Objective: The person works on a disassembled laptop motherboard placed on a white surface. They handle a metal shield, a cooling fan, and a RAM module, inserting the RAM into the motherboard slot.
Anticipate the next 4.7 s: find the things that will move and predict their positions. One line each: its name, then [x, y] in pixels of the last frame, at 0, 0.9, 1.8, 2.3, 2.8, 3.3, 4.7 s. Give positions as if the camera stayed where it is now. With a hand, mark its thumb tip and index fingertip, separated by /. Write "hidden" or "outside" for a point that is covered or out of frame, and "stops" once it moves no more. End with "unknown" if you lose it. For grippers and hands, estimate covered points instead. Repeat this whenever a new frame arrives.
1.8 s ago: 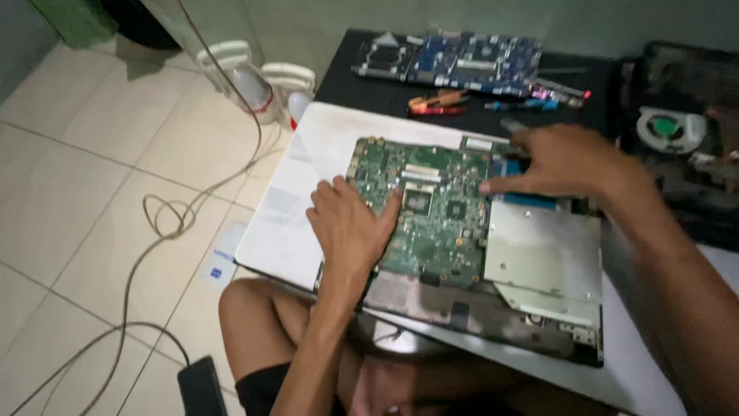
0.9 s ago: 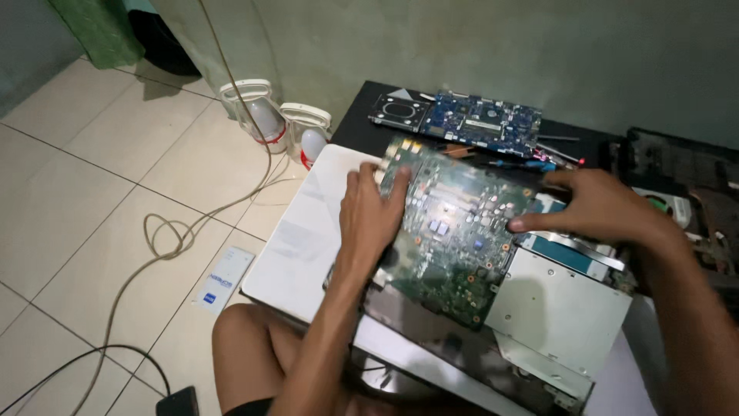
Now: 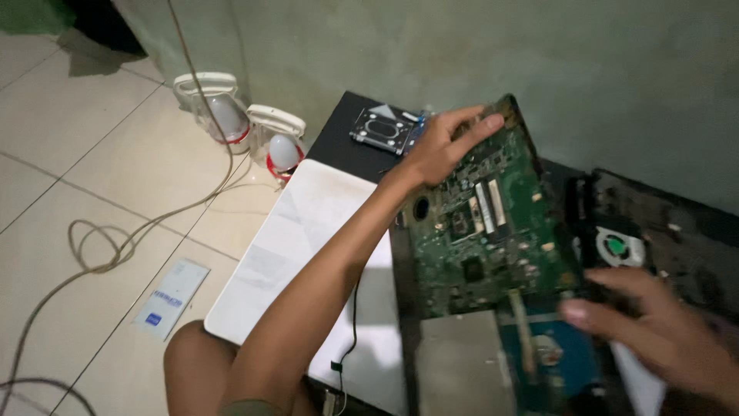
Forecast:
open laptop chassis with green motherboard: [491, 289] [415, 281] [414, 289] [381, 299] [368, 300] [363, 300] [437, 302]
blue RAM module: hidden [589, 213] [538, 276] [495, 311] [458, 341] [478, 326] [555, 333]
left hand: [494, 127]/[500, 112] [527, 178]/[491, 186] outside/[430, 254] [306, 408]/[333, 388] [304, 406]/[322, 387] outside/[415, 314] [360, 314]/[324, 263]
right hand: [561, 296]/[595, 278] [604, 204]/[597, 198] [513, 309]/[512, 253] [467, 354]/[478, 307] [432, 363]/[449, 335] [494, 315]/[483, 310] [567, 315]/[560, 316]

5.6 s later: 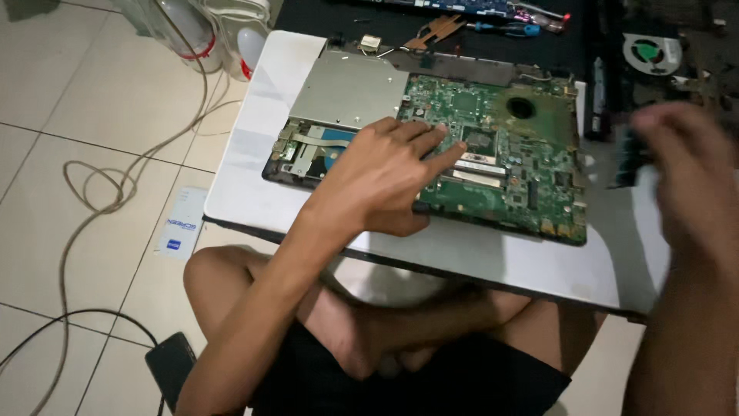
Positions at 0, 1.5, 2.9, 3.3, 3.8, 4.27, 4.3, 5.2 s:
blue RAM module: [628, 156] [482, 203] [481, 199] [481, 196] [482, 192] stops
left hand: [428, 221]/[463, 143] [445, 219]/[457, 186] [447, 200]/[449, 191] [452, 197]/[450, 190] [453, 197]/[459, 190] [450, 197]/[459, 191] [449, 197]/[459, 191] [454, 196]/[456, 187]
right hand: [640, 126]/[631, 124] [504, 214]/[488, 198] [514, 212]/[502, 202] [505, 207]/[497, 202] [508, 206]/[496, 195] stops

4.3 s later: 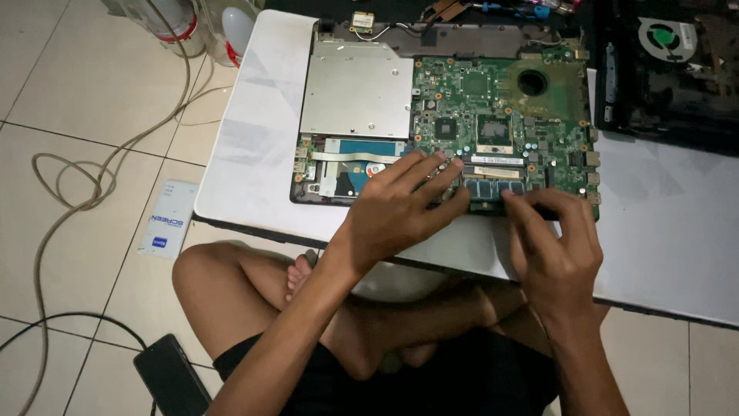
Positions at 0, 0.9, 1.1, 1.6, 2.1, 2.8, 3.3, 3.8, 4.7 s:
open laptop chassis with green motherboard: [446, 120] [445, 119] [445, 120] [446, 121] [447, 122] [452, 115] [448, 95] [451, 101] [442, 115]
blue RAM module: [495, 188] [494, 187] [488, 188] [490, 191] [492, 196] [503, 163] [520, 119] [500, 167] [497, 197]
left hand: [457, 194]/[469, 189] [463, 193]/[465, 183] [463, 191]/[464, 183] [463, 189]/[462, 187] [465, 192]/[462, 187] [465, 194]/[477, 157] [478, 179]/[479, 124] [475, 172]/[473, 158] [466, 202]/[464, 188]
right hand: [518, 204]/[505, 193] [517, 202]/[506, 189] [505, 199]/[501, 182] [511, 201]/[502, 189] [503, 206]/[503, 193] [534, 173]/[536, 169] [555, 135]/[553, 115] [525, 181]/[519, 172] [469, 207]/[507, 194]

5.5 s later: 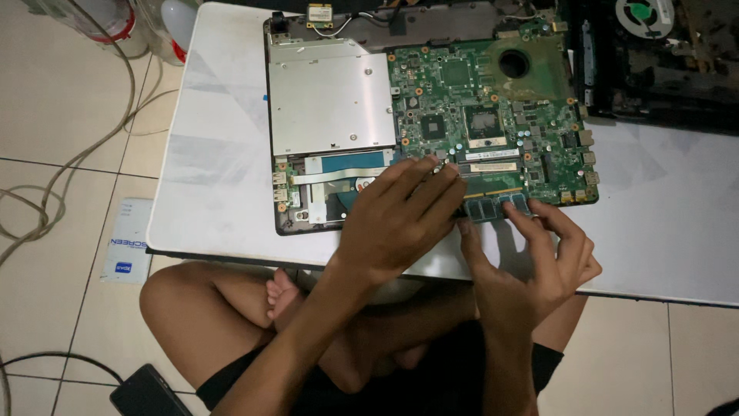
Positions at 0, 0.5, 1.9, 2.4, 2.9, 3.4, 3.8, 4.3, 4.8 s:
blue RAM module: [497, 207] [494, 202] [497, 197] [498, 197] [499, 197] [496, 195] [494, 192] [496, 193] [490, 183]
right hand: [469, 216]/[505, 207] [467, 212]/[505, 207] [464, 210]/[500, 203] [471, 208]/[499, 196] [472, 211]/[495, 196] [470, 214]/[491, 196] [473, 208]/[489, 184] [487, 211]/[490, 183] [486, 200]/[486, 177]

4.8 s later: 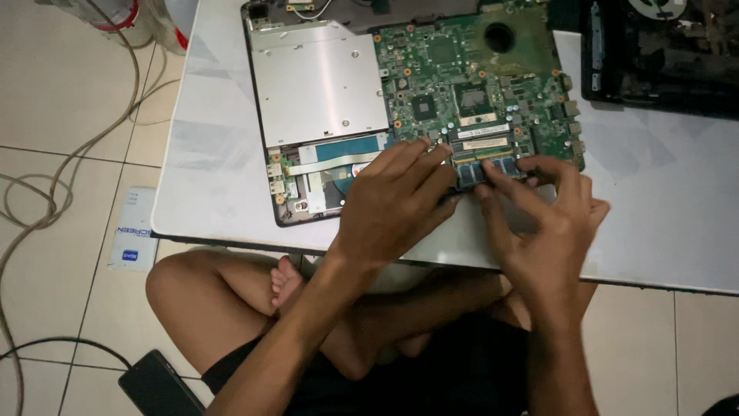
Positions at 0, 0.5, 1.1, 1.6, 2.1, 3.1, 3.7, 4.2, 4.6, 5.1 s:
left hand: [457, 193]/[452, 171] [474, 195]/[457, 159] [466, 176]/[461, 162] [470, 174]/[458, 159] [470, 177]/[458, 153] [468, 183]/[449, 163] [449, 179]/[444, 177] [454, 180]/[449, 165] [457, 179]/[451, 162] [458, 179]/[454, 155]
right hand: [483, 190]/[484, 166] [518, 182]/[526, 125] [513, 178]/[522, 129] [514, 175]/[511, 148] [513, 176]/[511, 152] [506, 175]/[514, 146] [506, 182]/[504, 153] [502, 178]/[502, 156] [501, 179]/[502, 158] [507, 179]/[500, 161]

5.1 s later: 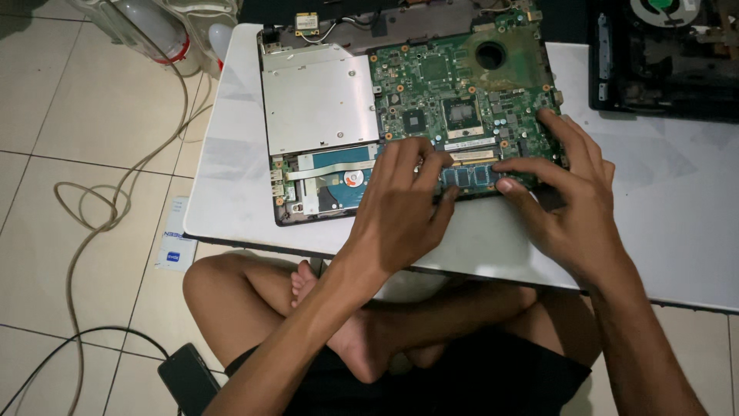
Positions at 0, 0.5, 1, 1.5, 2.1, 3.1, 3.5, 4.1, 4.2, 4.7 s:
left hand: [452, 186]/[447, 163] [449, 183]/[445, 167] [442, 174]/[444, 172] [440, 175]/[447, 173] [442, 174]/[450, 162] [450, 201]/[448, 148] [447, 187]/[443, 150] [461, 182]/[441, 138] [462, 182]/[442, 133] [448, 189]/[437, 141]
right hand: [502, 186]/[497, 170] [502, 182]/[498, 168] [494, 187]/[514, 133] [500, 186]/[507, 149] [499, 177]/[508, 150] [482, 189]/[470, 137] [483, 185]/[473, 141] [482, 185]/[466, 136] [480, 183]/[466, 134] [471, 179]/[463, 137]

